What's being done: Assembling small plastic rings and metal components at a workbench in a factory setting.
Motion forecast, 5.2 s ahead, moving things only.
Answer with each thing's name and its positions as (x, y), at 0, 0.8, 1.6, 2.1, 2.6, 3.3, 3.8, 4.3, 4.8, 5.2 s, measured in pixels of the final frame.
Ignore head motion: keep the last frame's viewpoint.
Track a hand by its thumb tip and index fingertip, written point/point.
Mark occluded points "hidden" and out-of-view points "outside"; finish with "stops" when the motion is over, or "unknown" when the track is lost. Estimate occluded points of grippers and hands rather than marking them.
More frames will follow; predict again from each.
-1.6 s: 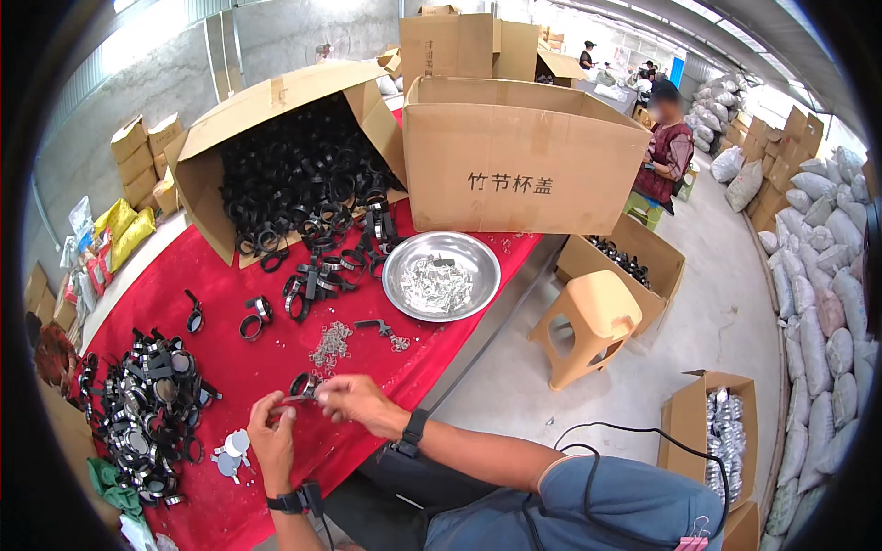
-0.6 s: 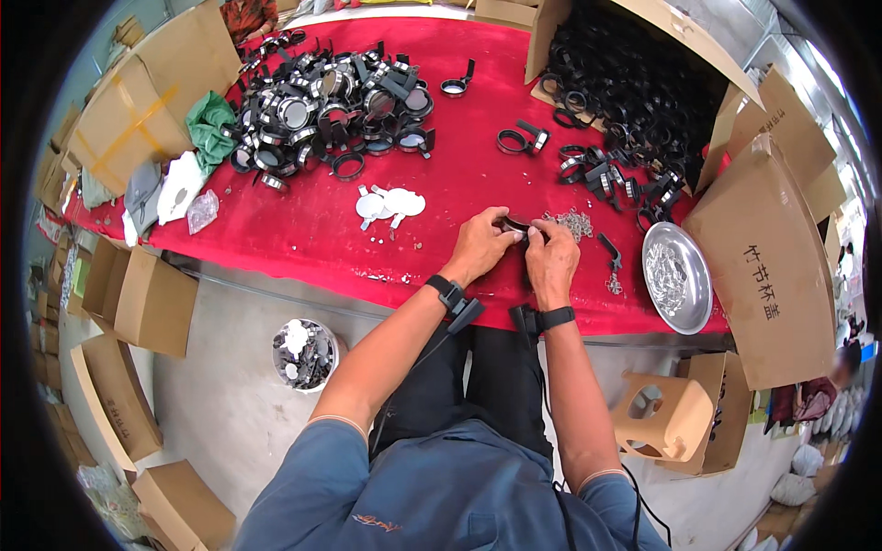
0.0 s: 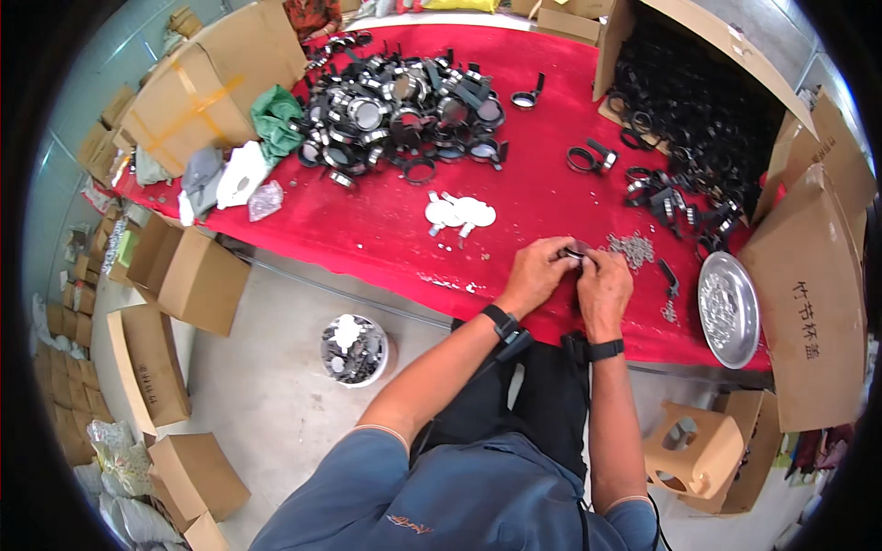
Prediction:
black lid ring with steel band and handle: (573, 256) (543, 252) (551, 256) (555, 244) stops
round metal flap with tab: (573, 252) (545, 248) (554, 250) (557, 239) stops
left hand: (572, 260)/(570, 238) (532, 259)/(538, 245) (546, 283)/(549, 248) (555, 270)/(555, 238) (551, 264)/(556, 240) (548, 252)/(552, 240) stops
right hand: (588, 260)/(591, 251) (553, 246)/(549, 251) (596, 245)/(598, 243) (588, 260)/(584, 253) (572, 259)/(566, 250) (569, 270)/(565, 257) (567, 271)/(563, 256) (708, 297)/(708, 290) (700, 314)/(702, 311) (716, 312)/(716, 310)

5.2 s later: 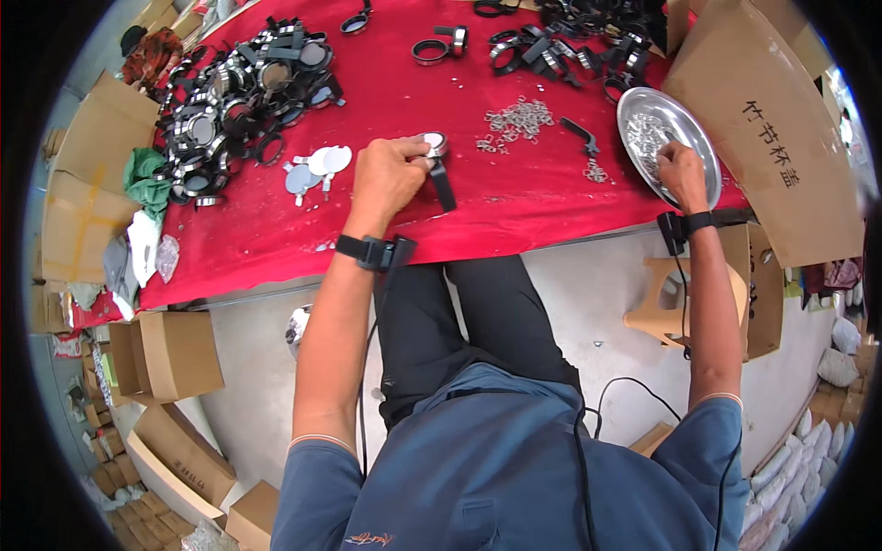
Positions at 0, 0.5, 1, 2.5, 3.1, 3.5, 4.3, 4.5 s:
small metal hinge pin: hidden hidden (506, 147) (437, 158) (434, 156) (434, 157) hidden hidden
right hand: (661, 155)/(660, 153) (660, 139)/(660, 144) (514, 143)/(513, 140) (441, 151)/(438, 160) (438, 155)/(435, 156) (445, 163)/(442, 151) (442, 152)/(443, 156) (442, 153)/(442, 154)

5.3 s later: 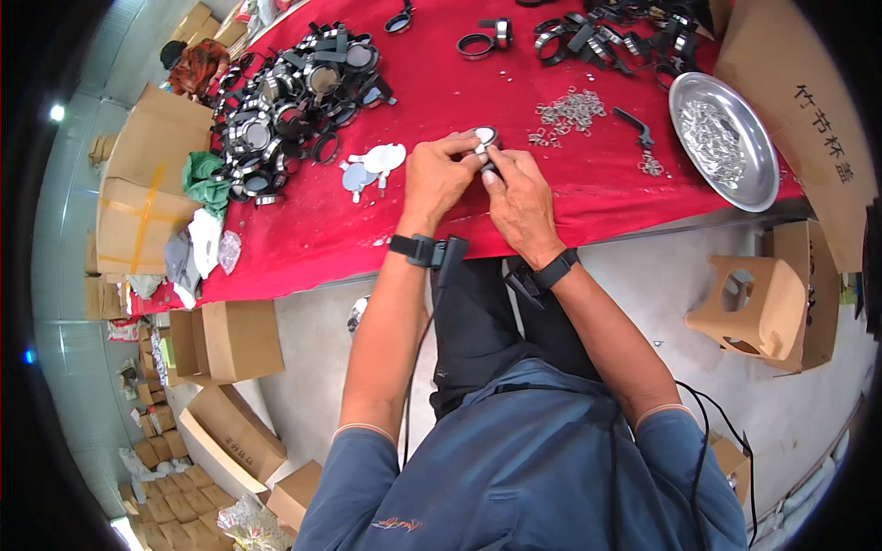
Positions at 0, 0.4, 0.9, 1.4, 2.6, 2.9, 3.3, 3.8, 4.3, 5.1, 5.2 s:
black plastic handle piece: (634, 124) (622, 117) (589, 121) (512, 144) (513, 153) (503, 160) (531, 162) (509, 147) hidden hidden hidden
left hand: (480, 155)/(475, 136) (486, 168)/(478, 144) (473, 158)/(476, 141) (477, 158)/(477, 142) (478, 160)/(480, 143) (482, 156)/(481, 140) (500, 180)/(482, 141) (512, 167)/(493, 136) (501, 163)/(486, 136) (424, 34)/(420, 6) (456, 63)/(456, 45)
right hand: (494, 172)/(495, 146) (628, 117)/(632, 99) (581, 121)/(583, 115) (495, 145)/(497, 156) (503, 155)/(502, 149) (503, 161)/(493, 147) (520, 141)/(517, 150) (507, 151)/(522, 146) (498, 153)/(516, 151) (630, 145)/(631, 132) (617, 144)/(615, 125)

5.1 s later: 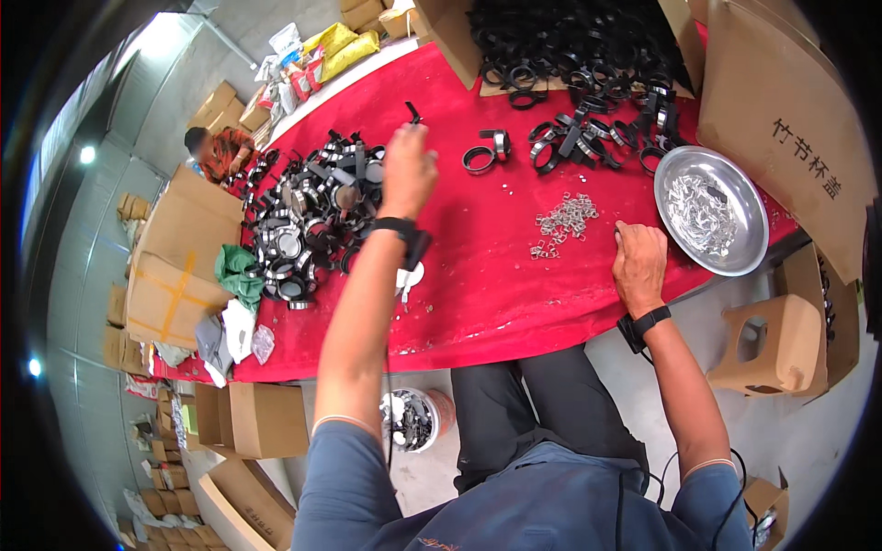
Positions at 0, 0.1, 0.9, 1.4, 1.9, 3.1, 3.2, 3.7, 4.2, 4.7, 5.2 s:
black lid ring with steel band and handle: (478, 160) (466, 160) (479, 218) (453, 278) (401, 293) (494, 250) (496, 246) (497, 252) (491, 254) stops
black plastic ring: (502, 146) (502, 146) (493, 209) (486, 257) (499, 222) hidden hidden hidden hidden hidden hidden
round metal flap with tab: hidden hidden hidden hidden hidden (378, 291) (378, 291) (411, 269) (415, 272) (415, 273) (488, 269)
left hand: (430, 153)/(424, 126) (461, 177)/(460, 159) (463, 191)/(468, 211) (438, 249)/(443, 271) (376, 274)/(398, 282) (377, 300)/(376, 298) (368, 298)/(367, 294) (418, 279)/(404, 262) (415, 284)/(402, 266) (417, 271)/(417, 259) (476, 270)/(477, 256)
right hand: (621, 237)/(621, 224) (609, 239)/(606, 221) (525, 242)/(534, 195) (497, 244)/(497, 223) (508, 247)/(516, 222) (515, 292)/(526, 282) (519, 283)/(531, 274) (516, 283)/(532, 278) (509, 283)/(525, 279) (514, 272)/(525, 254) (513, 278)/(507, 272)

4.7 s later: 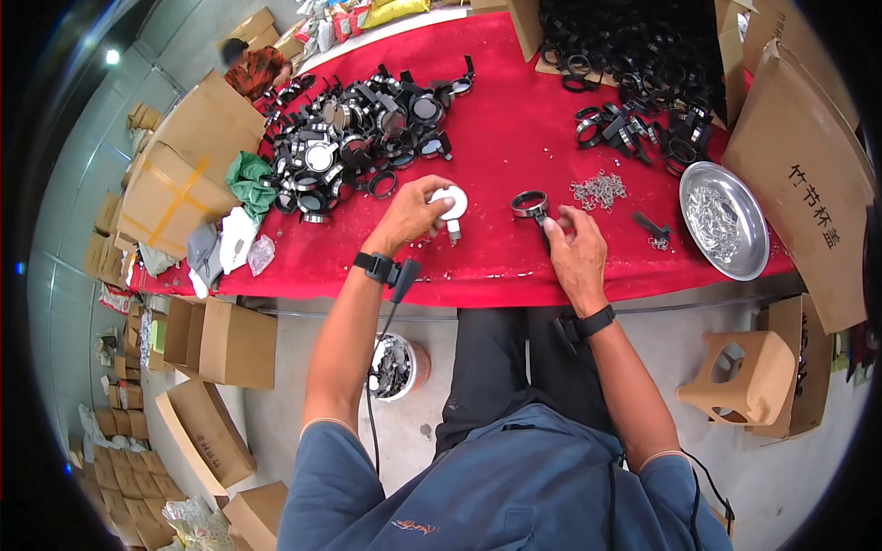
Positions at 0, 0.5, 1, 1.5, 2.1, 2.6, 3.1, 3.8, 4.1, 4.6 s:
round metal flap with tab: (449, 204) (525, 214) (540, 195) (541, 205) (523, 211) (523, 207) (524, 208) (528, 198) stops
left hand: (453, 201)/(454, 192) (517, 210)/(519, 198) (537, 219)/(527, 187) (541, 216)/(538, 193) (513, 224)/(517, 202) (521, 247)/(515, 209) (525, 246)/(518, 209) (533, 238)/(527, 202) (522, 225)/(522, 202) (523, 214)/(524, 200)
right hand: (549, 223)/(560, 211) (548, 226)/(542, 221) (556, 196)/(561, 188) (555, 207)/(556, 201) (532, 205)/(538, 217) (580, 205)/(584, 208) (595, 206)/(602, 207) (569, 204)/(567, 201) (540, 216)/(535, 212) (541, 214)/(539, 208)

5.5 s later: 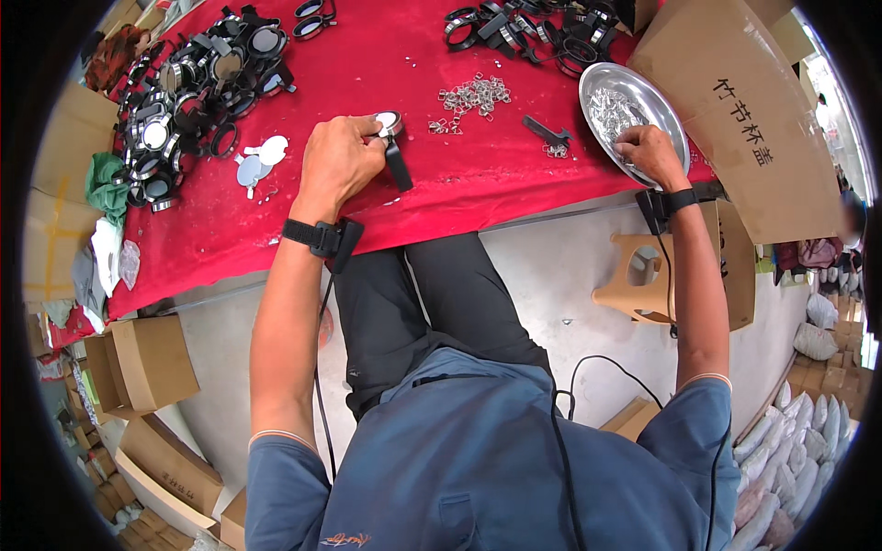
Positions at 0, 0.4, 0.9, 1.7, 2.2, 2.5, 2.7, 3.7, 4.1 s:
small metal hinge pin: hidden hidden hidden (457, 133) (405, 132) (400, 134) stops
right hand: (621, 147)/(621, 142) (616, 148)/(619, 143) (628, 139)/(632, 137) (463, 129)/(457, 131) (409, 125)/(407, 128) (404, 129)/(403, 136) (403, 128)/(400, 138) (398, 136)/(397, 140) (402, 142)/(402, 135)

